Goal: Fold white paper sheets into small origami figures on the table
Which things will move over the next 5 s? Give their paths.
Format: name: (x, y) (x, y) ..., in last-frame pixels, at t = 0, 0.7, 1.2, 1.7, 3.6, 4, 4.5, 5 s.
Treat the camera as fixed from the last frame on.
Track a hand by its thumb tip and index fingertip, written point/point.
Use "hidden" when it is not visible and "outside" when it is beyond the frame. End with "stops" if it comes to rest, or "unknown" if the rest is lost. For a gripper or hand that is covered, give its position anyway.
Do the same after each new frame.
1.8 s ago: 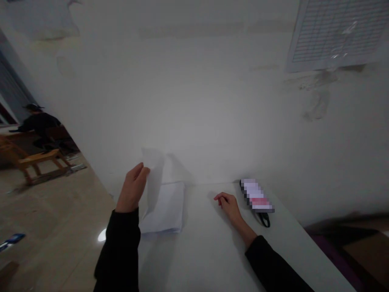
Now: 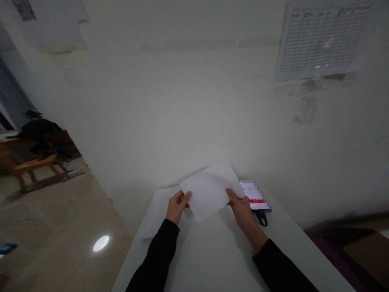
white paper sheet: (211, 191) (200, 193) (208, 199) (207, 198) (207, 204) (205, 198) stops
left hand: (192, 193)/(192, 191) (185, 192)/(184, 197) (192, 195)/(186, 206) (189, 193)/(187, 204) (194, 197)/(193, 208) (192, 193)/(194, 204) (203, 206)/(200, 201) (205, 212)/(202, 200)
right hand: (228, 190)/(226, 189) (221, 196)/(221, 199) (221, 195)/(221, 198) (229, 192)/(230, 203) unknown

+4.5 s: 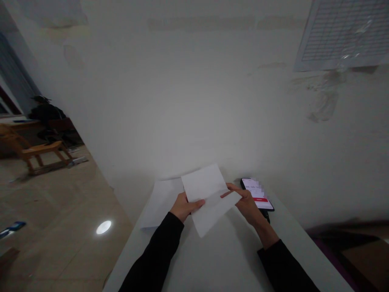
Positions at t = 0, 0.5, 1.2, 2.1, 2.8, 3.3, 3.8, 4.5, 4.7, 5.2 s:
white paper sheet: (208, 196) (208, 193) (212, 211) (220, 217) (209, 210) (212, 208) (214, 210) (217, 213) (218, 215) (220, 209)
left hand: (204, 201)/(202, 195) (206, 207)/(203, 195) (211, 202)/(209, 200) (211, 200)/(209, 200) (202, 193)/(199, 191) (199, 193)/(197, 191) (200, 195)/(198, 195) (200, 195)/(198, 194) (200, 195)/(199, 194) (210, 205)/(203, 191)
right hand: (225, 198)/(221, 196) (225, 193)/(222, 197) (219, 199)/(221, 205) (220, 199)/(220, 198) (202, 187)/(205, 191) (203, 187)/(208, 188) (204, 188)/(205, 191) (203, 193)/(206, 196) (204, 192)/(206, 195) (213, 181)/(214, 183)

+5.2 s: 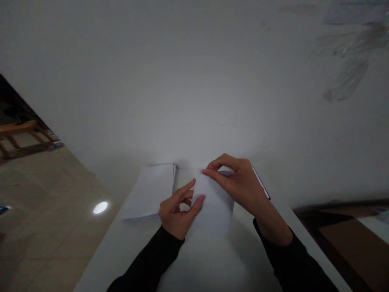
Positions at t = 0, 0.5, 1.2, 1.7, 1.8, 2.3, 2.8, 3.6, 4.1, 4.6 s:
white paper sheet: (213, 204) (222, 193) (223, 186) (223, 187) (224, 191) (212, 197) (210, 198) (207, 197) (200, 191) (201, 188)
left hand: (201, 197)/(193, 181) (205, 200)/(200, 188) (219, 181)/(217, 183) (212, 176)/(214, 188) (211, 175)/(214, 184) (199, 184)/(200, 184) (199, 188)/(198, 186) (197, 186)/(196, 188) (188, 181)/(187, 181) (202, 187)/(194, 179)
right hand: (205, 171)/(207, 173) (222, 158)/(224, 161) (218, 159)/(218, 161) (215, 160)/(216, 164) (214, 160)/(215, 165) (215, 182)/(213, 184) (222, 180)/(222, 184) (223, 182)/(222, 181) (206, 191)/(205, 201) (214, 188)/(212, 198)

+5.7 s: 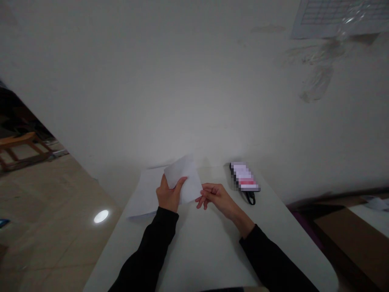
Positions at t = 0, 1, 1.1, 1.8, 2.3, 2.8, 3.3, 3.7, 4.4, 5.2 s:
white paper sheet: (183, 179) (199, 186) (199, 185) (204, 194) (208, 192) (209, 193) (212, 192) (212, 192) (212, 191) (209, 196)
left hand: (183, 177)/(173, 170) (201, 195)/(201, 184) (201, 194)/(201, 186) (201, 190)/(201, 192) (206, 191)/(203, 192) (205, 188)/(198, 183) (204, 188)/(202, 185) (211, 192)/(204, 180) (207, 190)/(205, 185) (205, 189)/(198, 182)
right hand: (200, 191)/(195, 193) (209, 198)/(204, 195) (208, 195)/(205, 196) (210, 187)/(211, 195) (210, 185)/(210, 187) (209, 186)/(208, 187) (211, 183)/(209, 184) (212, 180)/(211, 182) (214, 185)/(215, 187) (208, 185)/(207, 187)

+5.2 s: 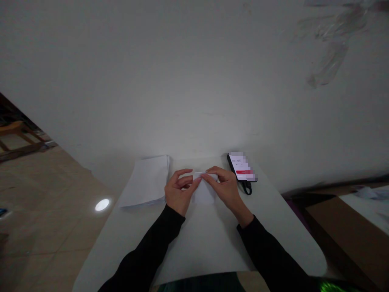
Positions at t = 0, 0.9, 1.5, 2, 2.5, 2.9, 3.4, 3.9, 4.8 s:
white paper sheet: (204, 187) (204, 188) (205, 189) (202, 187) (203, 189) (203, 190) (195, 184) (194, 175) (200, 182)
left hand: (200, 180)/(193, 172) (198, 177)/(192, 174) (199, 178)/(194, 175) (194, 174)/(188, 172) (194, 174)/(190, 173) (199, 180)/(199, 185) (186, 174)/(187, 184) (193, 174)/(192, 177) (200, 180)/(199, 184)
right hand: (203, 176)/(202, 178) (203, 178)/(202, 180) (205, 178)/(203, 179) (204, 173)/(203, 177) (209, 172)/(205, 177) (210, 173)/(204, 177) (198, 178)/(201, 192) (202, 176)/(198, 183) (206, 173)/(208, 186)

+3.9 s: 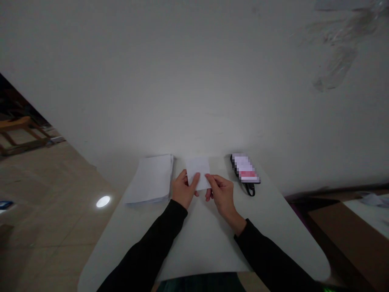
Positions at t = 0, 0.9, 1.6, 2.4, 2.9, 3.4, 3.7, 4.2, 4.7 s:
white paper sheet: (198, 174) (204, 181) (198, 171) (205, 171) (192, 179) (198, 175) (201, 169) (202, 167) (196, 172)
left hand: (198, 173)/(196, 176) (205, 179)/(203, 183) (194, 172)/(183, 163) (193, 170)/(197, 173) (174, 165)/(173, 162) (188, 170)/(188, 171) (200, 175)/(197, 171) (205, 178)/(199, 172) (198, 172)/(181, 159)
right hand: (206, 175)/(202, 182) (210, 172)/(212, 185) (207, 175)/(207, 181) (216, 169)/(213, 177) (198, 187)/(203, 195) (201, 181)/(208, 191) (204, 177)/(209, 187) (205, 175)/(208, 185) (200, 182)/(206, 190)

